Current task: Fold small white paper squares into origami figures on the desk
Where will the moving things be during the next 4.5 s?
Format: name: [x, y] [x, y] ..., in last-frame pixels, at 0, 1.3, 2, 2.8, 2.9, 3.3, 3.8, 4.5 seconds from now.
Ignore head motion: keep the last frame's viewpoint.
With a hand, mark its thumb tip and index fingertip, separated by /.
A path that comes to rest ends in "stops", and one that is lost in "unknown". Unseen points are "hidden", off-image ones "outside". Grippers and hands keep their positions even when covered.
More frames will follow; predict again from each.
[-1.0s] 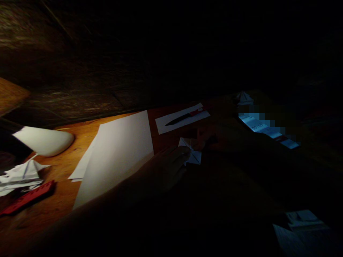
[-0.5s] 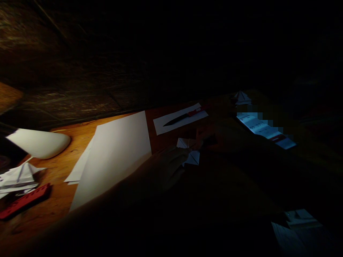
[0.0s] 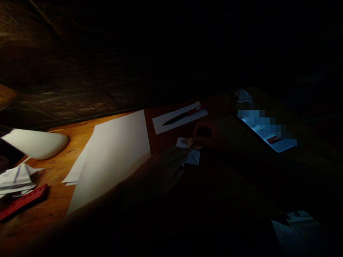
left hand: [181, 168]/[191, 159] [181, 168]/[192, 157] [181, 167]/[191, 157] [189, 181]/[197, 152] [188, 181]/[197, 152] stops
right hand: [190, 141]/[194, 138] [194, 145]/[192, 131] [203, 144]/[194, 132] [197, 151]/[189, 131] [196, 151]/[189, 130] [194, 152]/[188, 127] [192, 150]/[187, 127] [193, 150]/[190, 125]

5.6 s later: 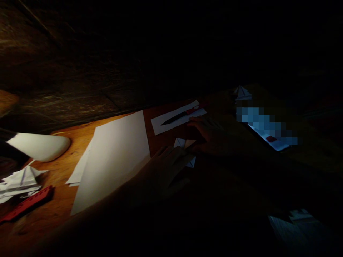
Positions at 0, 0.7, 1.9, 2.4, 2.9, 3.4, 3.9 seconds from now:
small folded white origami paper: [185, 151] [186, 152] [191, 159] [181, 158] [180, 151] [183, 153] [183, 157]
left hand: [188, 178]/[195, 155] [186, 178]/[196, 152] [182, 178]/[194, 163] [174, 162]/[182, 156] [173, 156]/[178, 151] [170, 152]/[178, 144] [175, 151]/[178, 149]
right hand: [190, 149]/[187, 126] [193, 149]/[187, 126] [197, 132]/[194, 122] [194, 158]/[190, 153] [191, 158]/[184, 148] [189, 157]/[181, 147] [191, 157]/[184, 156]

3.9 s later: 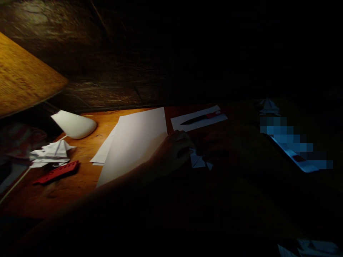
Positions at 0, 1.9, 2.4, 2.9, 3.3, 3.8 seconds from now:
left hand: [192, 151]/[195, 149] [190, 154]/[190, 156] [191, 155]/[192, 158] [192, 156]/[194, 160] stops

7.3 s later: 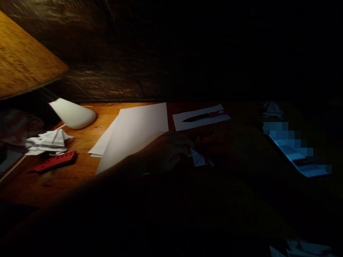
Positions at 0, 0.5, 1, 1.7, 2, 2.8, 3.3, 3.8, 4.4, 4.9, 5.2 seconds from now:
left hand: [176, 154]/[190, 158] [183, 154]/[197, 155] [180, 154]/[195, 156] [175, 154]/[190, 160] [179, 156]/[194, 158] [190, 156]/[197, 153] [191, 154]/[194, 154] [189, 156]/[193, 155] [191, 153]/[192, 153] stops

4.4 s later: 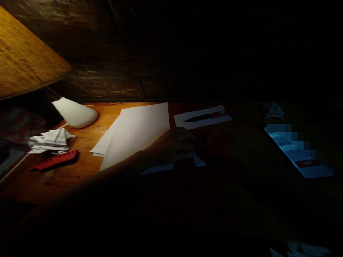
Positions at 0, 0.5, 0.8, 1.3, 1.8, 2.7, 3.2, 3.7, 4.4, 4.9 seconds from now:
left hand: [192, 153]/[193, 153] [193, 153]/[194, 153] [192, 154]/[195, 153] [191, 154]/[198, 154] [192, 155]/[198, 152] [191, 150]/[197, 142] [195, 160]/[199, 152] [195, 156]/[199, 134] [191, 148]/[195, 148] [182, 155]/[200, 158]
right hand: [212, 159]/[204, 159] [212, 157]/[203, 155] [211, 156]/[203, 156] [211, 156]/[205, 156] [210, 152]/[204, 150] [211, 149]/[210, 144] [209, 151]/[207, 146] [210, 145]/[211, 148] [216, 147]/[213, 149] [213, 159]/[207, 151]

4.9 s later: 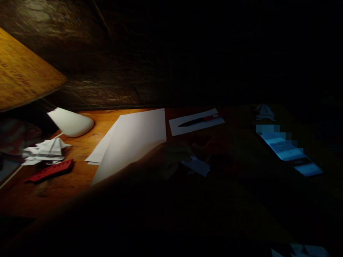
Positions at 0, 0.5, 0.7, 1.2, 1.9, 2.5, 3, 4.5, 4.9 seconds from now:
left hand: [177, 160]/[195, 163] [189, 166]/[192, 166] [188, 166]/[192, 165] [187, 166]/[194, 145] [191, 167]/[199, 166] [188, 169]/[193, 173] [195, 172]/[196, 173] [195, 168]/[197, 170] [198, 167]/[198, 169]
right hand: [207, 163]/[201, 155] [205, 170]/[202, 163] [204, 166]/[199, 158] [204, 165]/[201, 146] [204, 167]/[202, 160] [204, 173]/[202, 170] [206, 176]/[205, 173] [202, 165]/[201, 165] [203, 167]/[204, 165]

